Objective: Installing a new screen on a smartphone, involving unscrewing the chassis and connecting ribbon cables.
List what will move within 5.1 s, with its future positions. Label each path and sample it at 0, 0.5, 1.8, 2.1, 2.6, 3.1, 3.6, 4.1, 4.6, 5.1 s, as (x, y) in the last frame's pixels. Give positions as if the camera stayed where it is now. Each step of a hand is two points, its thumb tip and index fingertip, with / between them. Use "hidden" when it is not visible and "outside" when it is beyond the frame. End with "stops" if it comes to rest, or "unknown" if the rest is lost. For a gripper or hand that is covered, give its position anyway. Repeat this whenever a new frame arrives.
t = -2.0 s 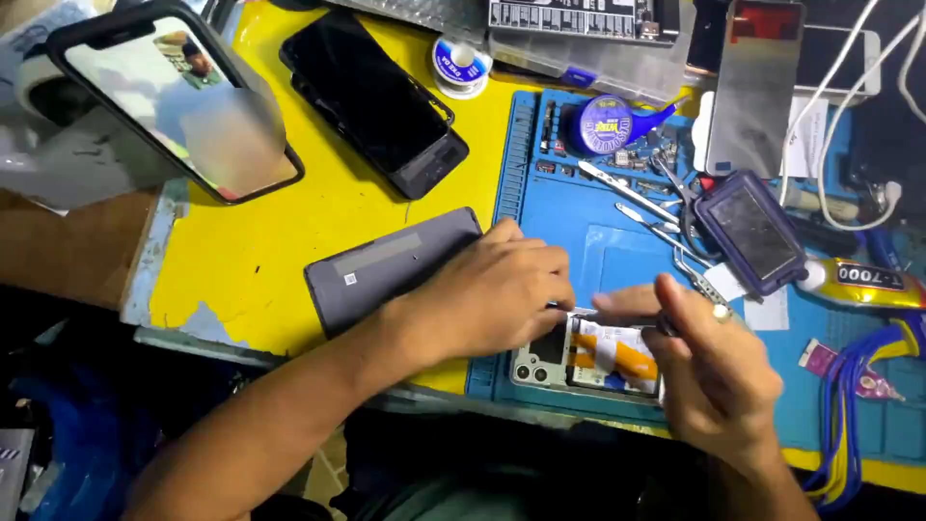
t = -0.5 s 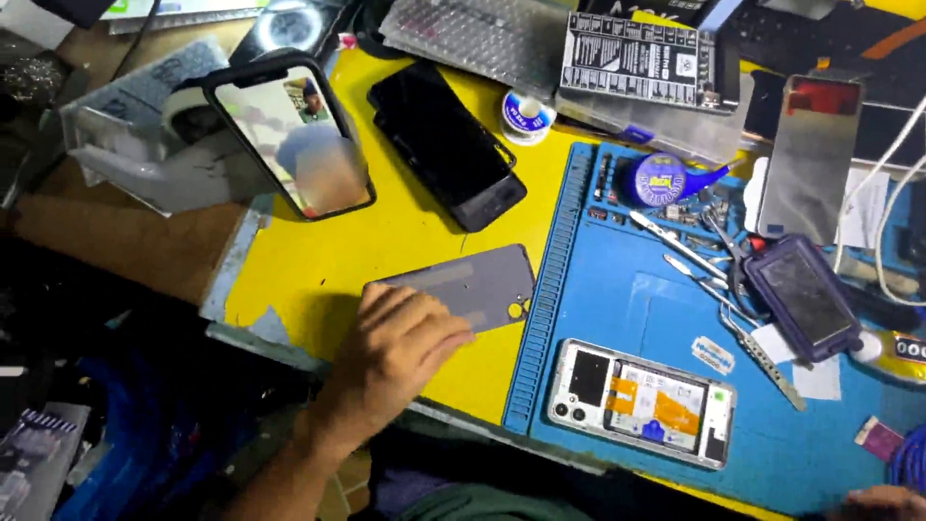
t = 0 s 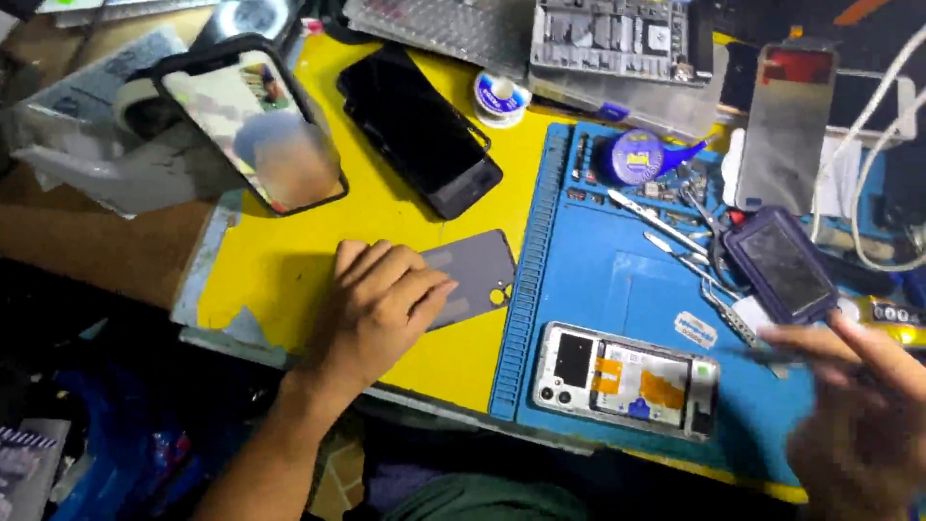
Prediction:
opened white smartphone: (625, 382) (625, 382) (625, 382) (625, 382) (625, 382) (605, 368) (601, 368) (597, 378) (606, 390) (607, 379)
gray precision screwdriver: (781, 356) (686, 324) (716, 345) (766, 336) (704, 325) (647, 333) (632, 330) (594, 343) (578, 347) (583, 336)
left hand: (448, 281)/(440, 284) (559, 368)/(549, 356) (46, 433)/(97, 315) (144, 383)/(126, 266) (545, 367)/(534, 374) (549, 351)/(547, 346) (545, 351)/(543, 348) (541, 365)/(538, 356) (567, 361)/(568, 303) (590, 333)/(598, 336)
right hand: (837, 360)/(848, 322) (670, 340)/(734, 287) (690, 329)/(748, 295) (747, 334)/(724, 298) (671, 330)/(691, 300) (637, 361)/(705, 308) (626, 354)/(681, 305) (600, 356)/(615, 327) (621, 347)/(594, 330) (618, 345)/(599, 296)

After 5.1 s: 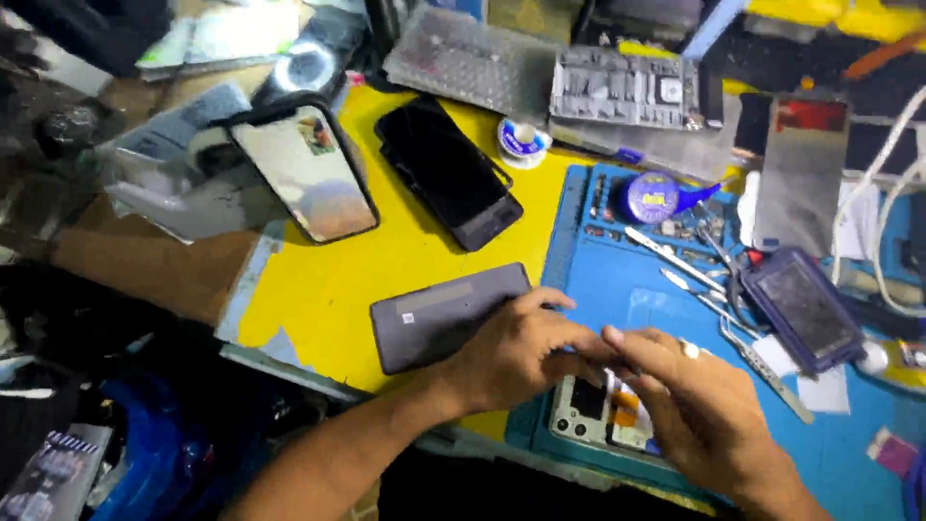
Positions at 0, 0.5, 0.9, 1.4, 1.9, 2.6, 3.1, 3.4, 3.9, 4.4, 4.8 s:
opened white smartphone: (622, 411) (627, 406) (621, 415) (644, 417) (645, 419) (636, 382) (649, 383) stops
gray phone back cover: (446, 316) (446, 316) (446, 316) (446, 316) (446, 316) (446, 316) (447, 323) (442, 309) (442, 299) stops
gray precision screwdriver: (596, 367) (602, 356) (624, 367) (747, 391) (690, 383) (698, 353) (754, 345) (785, 351) (823, 363) (809, 373) (829, 358)
left hand: (605, 364)/(613, 368) (614, 372)/(600, 354) (577, 354)/(562, 372) (586, 349)/(576, 372) (596, 367)/(577, 387) (461, 326)/(462, 328) (441, 373)/(433, 301) (425, 351)/(425, 295) (433, 299)/(430, 283) (457, 268)/(439, 273) (524, 260)/(517, 278)
right hand: (630, 376)/(610, 328) (608, 372)/(608, 356) (626, 413)/(642, 357) (675, 469)/(671, 373) (636, 467)/(654, 367) (645, 438)/(662, 338) (722, 391)/(715, 333) (754, 379)/(745, 334) (771, 386)/(774, 348) (758, 385)/(757, 353) (769, 365)/(771, 341)

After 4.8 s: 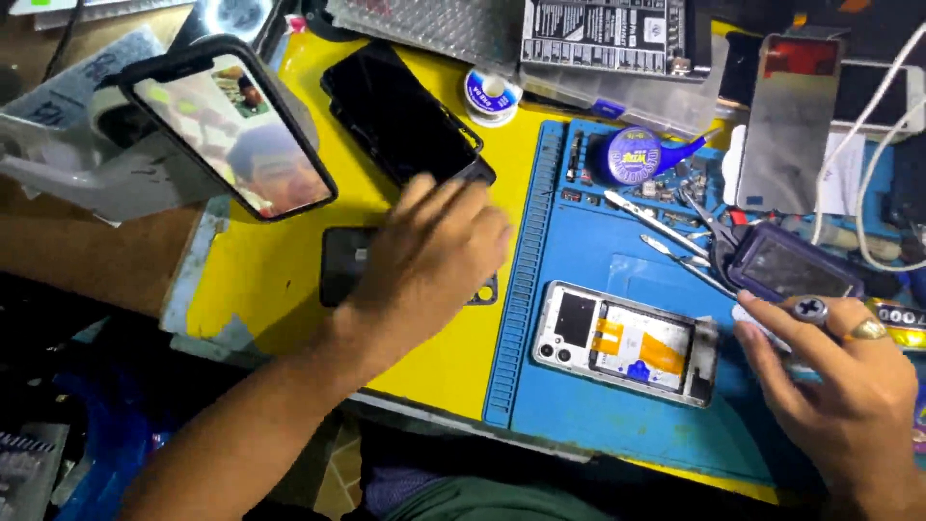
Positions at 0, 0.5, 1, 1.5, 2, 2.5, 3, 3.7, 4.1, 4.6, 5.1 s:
opened white smartphone: (625, 343) (625, 343) (625, 343) (633, 353) (627, 363) (627, 361) (625, 360) (624, 366) (626, 364) (629, 362) (636, 367)
gray precision screwdriver: (807, 311) (811, 263) (796, 266) (918, 370) (672, 414) (661, 411) (649, 415) (618, 414) (615, 414) (628, 414) (639, 422)
left hand: (494, 222)/(487, 243) (538, 159)/(545, 175) (613, 337)/(607, 291) (572, 394)/(616, 313) (565, 397)/(572, 373) (564, 395)/(572, 371) (566, 396)/(589, 378) (549, 406)/(581, 346) (551, 402)/(585, 344) (556, 407)/(583, 349) (586, 380)/(580, 372)
right hand: (747, 321)/(750, 297) (750, 275)/(747, 252) (774, 278)/(821, 224) (912, 368)/(829, 329) (661, 432)/(734, 409) (657, 423)/(711, 406) (645, 432)/(690, 421) (608, 433)/(627, 428) (648, 441)/(624, 438) (654, 431)/(640, 393) (666, 458)/(641, 416)

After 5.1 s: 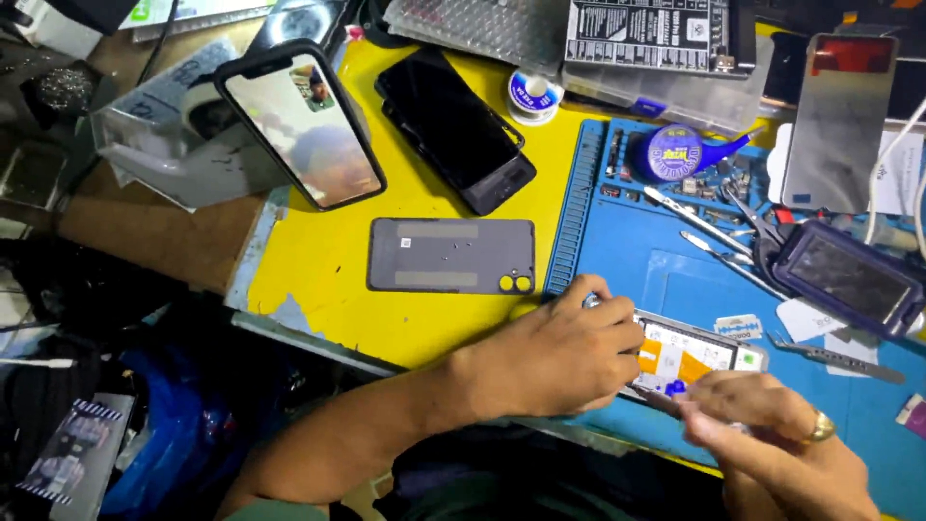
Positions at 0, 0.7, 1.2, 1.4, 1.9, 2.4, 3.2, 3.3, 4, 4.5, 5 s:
opened white smartphone: (677, 362) (677, 362) (667, 356) (667, 356) (667, 356) (668, 355) (667, 354) (667, 359) (676, 354) (697, 357) (680, 365)
gray precision screwdriver: (680, 410) (673, 426) (806, 382) (702, 415) (692, 410) (675, 405) (642, 406) (656, 423) hidden hidden hidden
left hand: (625, 372)/(619, 365) (635, 369)/(626, 380) (593, 326)/(592, 352) (485, 263)/(478, 271) (451, 249)/(451, 251) (595, 381)/(605, 376) (625, 415)/(646, 392) (620, 404)/(621, 408) (615, 377)/(637, 389) (661, 407)/(656, 390) (629, 376)/(607, 383)
right hand: (708, 447)/(682, 403) (684, 451)/(700, 428) (811, 380)/(900, 366) (705, 434)/(756, 410) (695, 422)/(731, 394) (685, 422)/(715, 397) (634, 431)/(631, 418) (668, 465)/(624, 440) (642, 431)/(633, 417) (704, 438)/(681, 400) (692, 460)/(706, 414)

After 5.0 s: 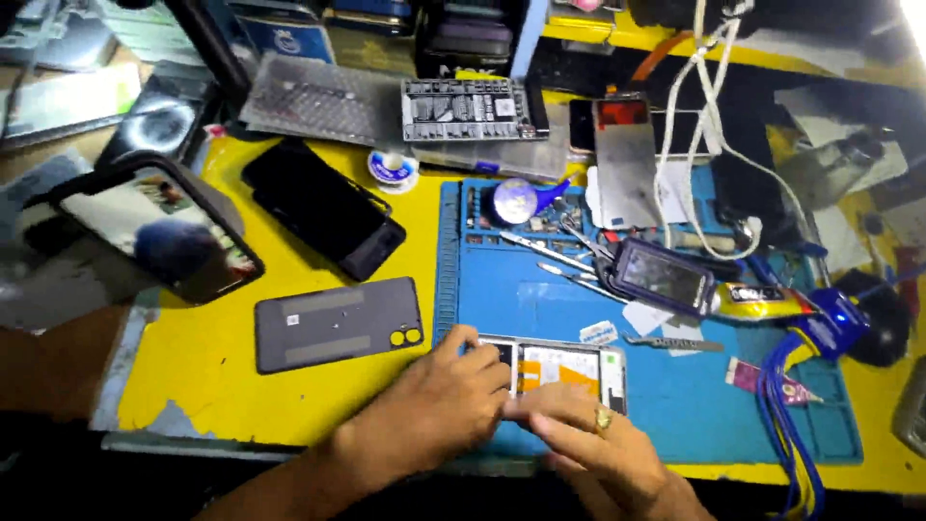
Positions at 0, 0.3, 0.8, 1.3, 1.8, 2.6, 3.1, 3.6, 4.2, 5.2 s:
opened white smartphone: (547, 376) (552, 373) (548, 375) (539, 368) (539, 368) (537, 364) (528, 355) (537, 360) (540, 369) (542, 370)
gray precision screwdriver: hidden hidden (605, 417) (544, 400) (529, 387) (523, 390) (500, 411) (505, 394) (504, 397) (575, 418)
left hand: (507, 396)/(492, 407) (507, 400)/(497, 411) (512, 402)/(505, 413) (340, 305)/(332, 313) (420, 348)/(420, 355) (468, 386)/(469, 378) (475, 400)/(500, 376) (506, 397)/(497, 373) (464, 378)/(453, 393) (483, 394)/(486, 408)
right hand: (546, 455)/(534, 412) (584, 470)/(551, 428) (687, 436)/(632, 427) (560, 415)/(570, 383) (550, 400)/(555, 373) (536, 412)/(532, 384) (486, 446)/(467, 399) (497, 419)/(484, 408) (546, 428)/(514, 415) (624, 452)/(583, 427)

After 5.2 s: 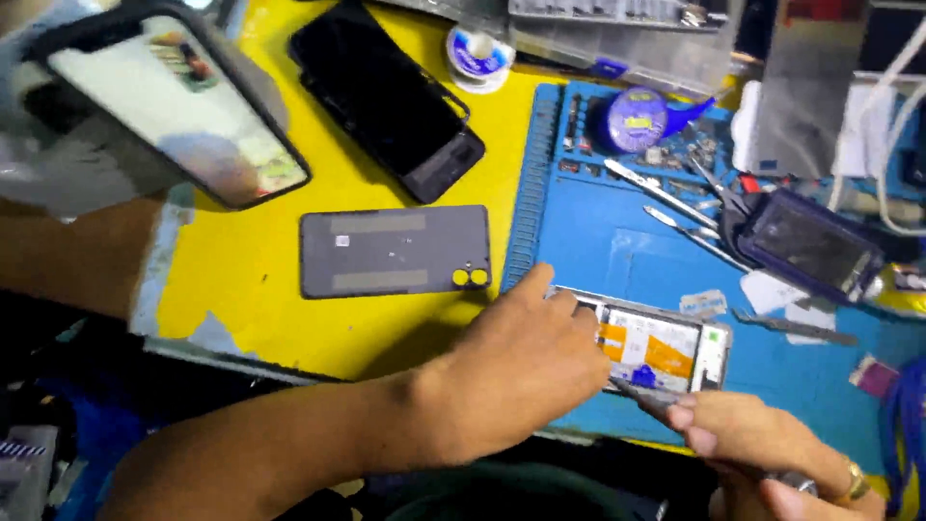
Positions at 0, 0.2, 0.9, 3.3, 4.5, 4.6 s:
gray precision screwdriver: (692, 426) (698, 401) (600, 394) hidden (709, 306) (706, 311)
left hand: (569, 368)/(570, 383) (573, 368)/(566, 372) (518, 363)/(532, 367) (569, 395)/(554, 377) (574, 380)/(560, 371) (575, 376)/(560, 371)
right hand: (760, 487)/(699, 437) (723, 415)/(803, 426) (599, 423)/(609, 405) (660, 499)/(611, 449) (715, 315)/(761, 297) (718, 321)/(763, 304)

